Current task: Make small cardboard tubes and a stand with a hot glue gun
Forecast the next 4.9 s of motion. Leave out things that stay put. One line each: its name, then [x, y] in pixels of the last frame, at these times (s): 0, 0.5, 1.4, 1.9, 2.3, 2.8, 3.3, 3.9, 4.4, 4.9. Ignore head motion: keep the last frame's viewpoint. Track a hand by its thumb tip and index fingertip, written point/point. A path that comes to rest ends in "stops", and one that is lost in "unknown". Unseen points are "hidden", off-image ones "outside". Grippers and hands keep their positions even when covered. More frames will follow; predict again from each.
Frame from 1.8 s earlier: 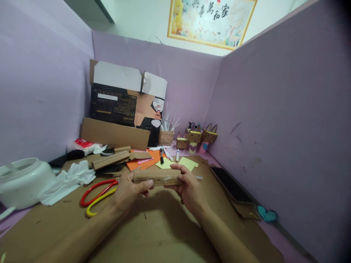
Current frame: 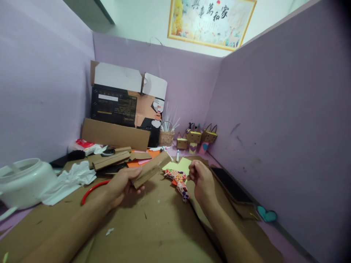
cardboard tube with glued seam: [151, 169] [153, 170] [146, 161] [163, 180] [158, 194] [157, 197] stops
left hand: [146, 171]/[149, 174] [146, 171]/[150, 173] [141, 168]/[143, 165] [161, 187]/[163, 180] unknown
right hand: [192, 164]/[189, 170] [179, 169]/[180, 182] [170, 203]/[163, 207] [167, 181]/[163, 174] [161, 190]/[158, 185] [160, 193]/[160, 188] [159, 192]/[159, 189] [163, 190]/[160, 188] [161, 192]/[162, 190] [160, 193]/[159, 193]

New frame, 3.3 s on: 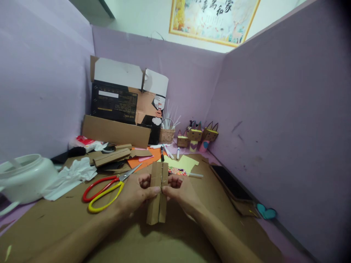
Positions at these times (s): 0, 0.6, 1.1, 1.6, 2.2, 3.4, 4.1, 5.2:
cardboard tube with glued seam: [158, 193] [156, 192] [157, 194] [156, 194] [156, 190] [144, 194] [164, 163] [162, 177]
left hand: [164, 190]/[166, 180] [161, 188]/[164, 178] [161, 190]/[163, 183] [162, 190]/[164, 183] [159, 187]/[162, 177] [149, 194]/[154, 192] [143, 164]/[139, 159] [160, 186]/[162, 177]
right hand: [160, 189]/[160, 186] [164, 187]/[161, 185] [162, 189]/[162, 187] [160, 190]/[159, 190] [162, 185]/[155, 182] [169, 181]/[168, 168] [177, 168]/[179, 172] [164, 181]/[167, 174]

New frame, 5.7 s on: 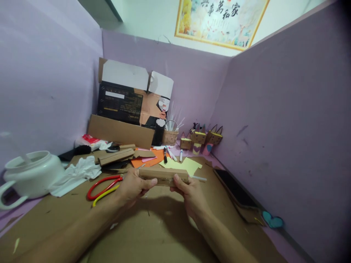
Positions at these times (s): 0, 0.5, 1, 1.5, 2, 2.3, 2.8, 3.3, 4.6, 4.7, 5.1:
cardboard tube with glued seam: [163, 176] [172, 169] [166, 175] [140, 151] [141, 156] [143, 157] [153, 163] [163, 177] [153, 168] [155, 169] [161, 171]
colorful patterned hot glue gun: [180, 178] [180, 178] [180, 178] [180, 178] [186, 163] [188, 148] [186, 155] stops
left hand: [159, 180]/[158, 180] [146, 160]/[145, 169] [160, 176]/[158, 174] [133, 155]/[131, 154] [135, 157]/[131, 158] [137, 157]/[134, 159] [148, 166]/[143, 167] [162, 185]/[158, 187] [150, 169]/[145, 173] [151, 169]/[145, 174] [157, 175]/[152, 181]
right hand: [173, 175]/[170, 176] [187, 164]/[181, 171] [172, 176]/[171, 177] [197, 160]/[197, 173] [188, 172]/[193, 173] [191, 155]/[194, 156] [181, 156]/[180, 159] [165, 184]/[168, 176] [199, 160]/[197, 172] [187, 167]/[186, 168] [176, 174]/[180, 165]

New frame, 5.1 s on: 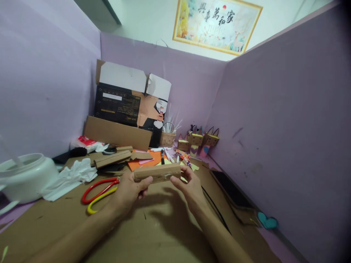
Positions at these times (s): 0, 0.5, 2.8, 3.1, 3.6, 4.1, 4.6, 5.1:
cardboard tube with glued seam: [157, 173] [179, 161] [174, 180] [173, 182] [172, 184] [172, 189] stops
cardboard tube: [114, 159] [114, 159] [160, 178] [160, 182] [160, 183] [162, 187] stops
left hand: [154, 178]/[148, 183] [144, 168]/[146, 166] [163, 183]/[165, 170] [168, 196]/[166, 171] [167, 197]/[168, 181] [169, 180]/[167, 193] [169, 180]/[170, 189] [170, 187]/[171, 180]
right hand: [173, 176]/[176, 167] [183, 169]/[182, 167] [167, 178]/[170, 167] [164, 184]/[166, 172] [162, 190]/[165, 175] [166, 176]/[161, 178] [164, 178]/[164, 176] [167, 181]/[165, 173]

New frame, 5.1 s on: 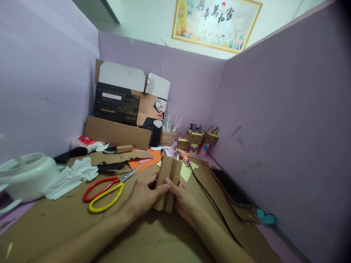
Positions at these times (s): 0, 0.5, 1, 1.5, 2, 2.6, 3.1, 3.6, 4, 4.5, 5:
cardboard tube with glued seam: [173, 186] [175, 182] [172, 187] [144, 160] stops
cardboard tube: [163, 183] [166, 174] [163, 175] [159, 171] [171, 165] [131, 145] [141, 154] [148, 160] [151, 165] [155, 165] [157, 167]
colorful patterned hot glue gun: [184, 156] [184, 156] [184, 156] [184, 156] [184, 156] [184, 156] [182, 155] [180, 152] [194, 151] [179, 177] [177, 180]
left hand: [170, 184]/[170, 178] [167, 190]/[163, 167] [153, 187]/[159, 169] [142, 182]/[155, 165] [141, 169]/[139, 163] [125, 154]/[124, 157] [135, 159]/[134, 162] [144, 164]/[143, 168] [147, 174]/[146, 176] [147, 175]/[151, 172] [149, 176]/[156, 170]
right hand: [166, 179]/[165, 171] [171, 176]/[164, 171] [175, 171]/[173, 171] [177, 175]/[178, 165] [180, 169]/[180, 166] [160, 182]/[163, 179] [188, 157]/[189, 156] [180, 148]/[180, 147] [193, 161]/[193, 169] [178, 189]/[177, 184] [175, 192]/[172, 183]

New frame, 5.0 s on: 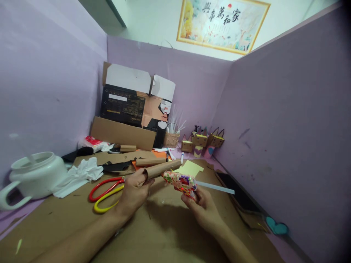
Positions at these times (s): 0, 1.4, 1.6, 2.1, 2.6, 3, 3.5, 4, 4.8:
colorful patterned hot glue gun: [183, 183] [185, 180] [187, 179] [189, 177] [193, 175] [194, 173] [187, 178] [183, 182] [183, 182]
right hand: [181, 196]/[178, 186] [183, 191]/[182, 188] [185, 189]/[184, 188] [187, 186]/[186, 186] [190, 184]/[189, 182] [191, 183]/[190, 179] [185, 187]/[185, 186] [182, 192]/[181, 190] [181, 194]/[180, 192]

